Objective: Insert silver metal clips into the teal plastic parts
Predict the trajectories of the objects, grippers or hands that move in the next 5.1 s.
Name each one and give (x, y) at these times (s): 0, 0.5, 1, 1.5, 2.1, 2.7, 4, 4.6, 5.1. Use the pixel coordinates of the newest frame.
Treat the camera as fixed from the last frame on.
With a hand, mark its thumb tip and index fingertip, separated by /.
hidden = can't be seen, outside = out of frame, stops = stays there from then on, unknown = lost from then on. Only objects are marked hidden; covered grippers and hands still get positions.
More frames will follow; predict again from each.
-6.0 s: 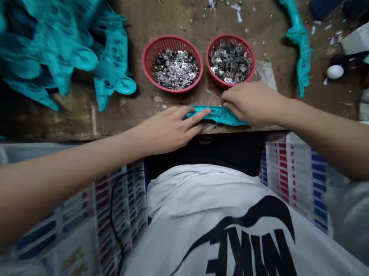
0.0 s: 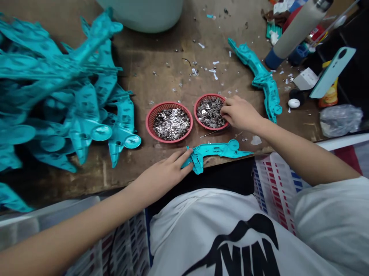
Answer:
long teal plastic part: (197, 156) (196, 155) (201, 170) (193, 161) (188, 154) stops
left hand: (173, 170)/(192, 165) (174, 168)/(191, 164) (179, 179)/(190, 179) (174, 167)/(189, 164) (183, 155)/(183, 136) (178, 149)/(176, 131) (169, 132)/(167, 131) (174, 135)/(173, 130) (171, 134)/(169, 131)
right hand: (222, 114)/(221, 116) (223, 108)/(219, 109) (212, 145)/(213, 149) (216, 139)/(211, 143) (215, 143)/(213, 146) (215, 143)/(213, 146) (213, 142)/(210, 144) (209, 149)/(204, 149) (213, 143)/(209, 143)

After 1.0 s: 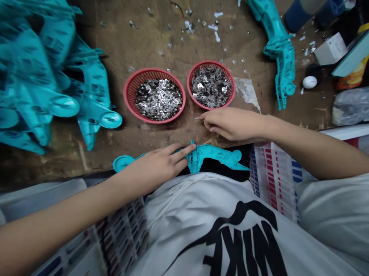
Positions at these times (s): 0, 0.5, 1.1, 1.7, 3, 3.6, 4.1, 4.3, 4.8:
long teal plastic part: (195, 156) (186, 145) (180, 139) stops
left hand: (171, 164)/(184, 164) (165, 151)/(182, 148) (174, 139)/(174, 116) (168, 131)/(166, 109) (155, 110)/(154, 108) (160, 114)/(160, 107) (158, 112)/(157, 109) (166, 119)/(167, 114) (167, 120)/(168, 113)
right hand: (209, 129)/(209, 134) (214, 121)/(208, 127) (212, 126)/(210, 130) (213, 126)/(210, 130) (210, 125)/(207, 128) (204, 133)/(198, 133) (210, 127)/(205, 127) stops

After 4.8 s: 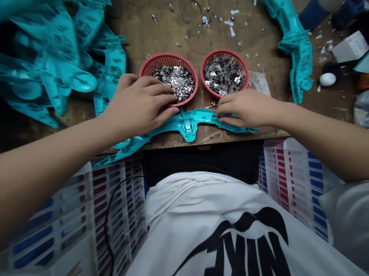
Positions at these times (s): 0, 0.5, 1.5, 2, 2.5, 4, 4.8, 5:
left hand: (177, 104)/(178, 102) (175, 106)/(176, 104) (177, 110)/(176, 99) (177, 111)/(176, 95) (176, 111)/(175, 101) (170, 92)/(174, 97) (163, 92)/(160, 75) (160, 89)/(162, 82)

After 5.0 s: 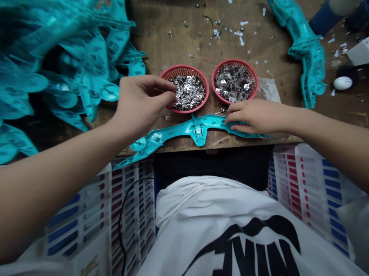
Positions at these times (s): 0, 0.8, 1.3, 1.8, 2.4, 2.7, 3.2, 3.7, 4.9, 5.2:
left hand: (175, 97)/(177, 90) (176, 99)/(175, 94) (176, 99)/(176, 94) (177, 99)/(177, 96) (176, 99)/(180, 97) (176, 100)/(182, 97) (177, 102)/(185, 97) (177, 100)/(186, 98) (177, 104)/(188, 101) (177, 102)/(188, 101)

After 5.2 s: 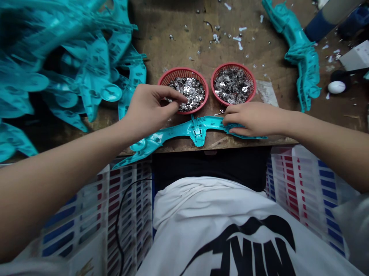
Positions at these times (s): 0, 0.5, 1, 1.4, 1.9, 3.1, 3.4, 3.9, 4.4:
left hand: (177, 103)/(188, 102) (180, 102)/(189, 103) (180, 106)/(190, 106) (182, 109)/(189, 108) (182, 110)/(189, 109) (187, 110)/(188, 94) (182, 101)/(182, 95) (186, 105)/(184, 100) (185, 102)/(181, 100)
right hand: (229, 130)/(224, 127) (229, 130)/(224, 127) (228, 130)/(225, 127) (229, 130)/(224, 127) (229, 131)/(224, 126) (229, 131)/(224, 126) (229, 131)/(223, 126) (236, 96)/(225, 91) (237, 94)/(228, 97)

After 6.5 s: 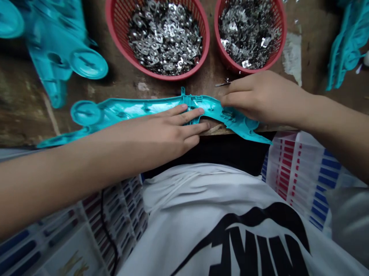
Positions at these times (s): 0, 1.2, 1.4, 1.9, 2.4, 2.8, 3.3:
left hand: (181, 139)/(193, 146) (180, 139)/(197, 145) (179, 139)/(200, 145) (179, 137)/(202, 142) (181, 137)/(196, 144) (179, 137)/(194, 142) (178, 135)/(204, 140)

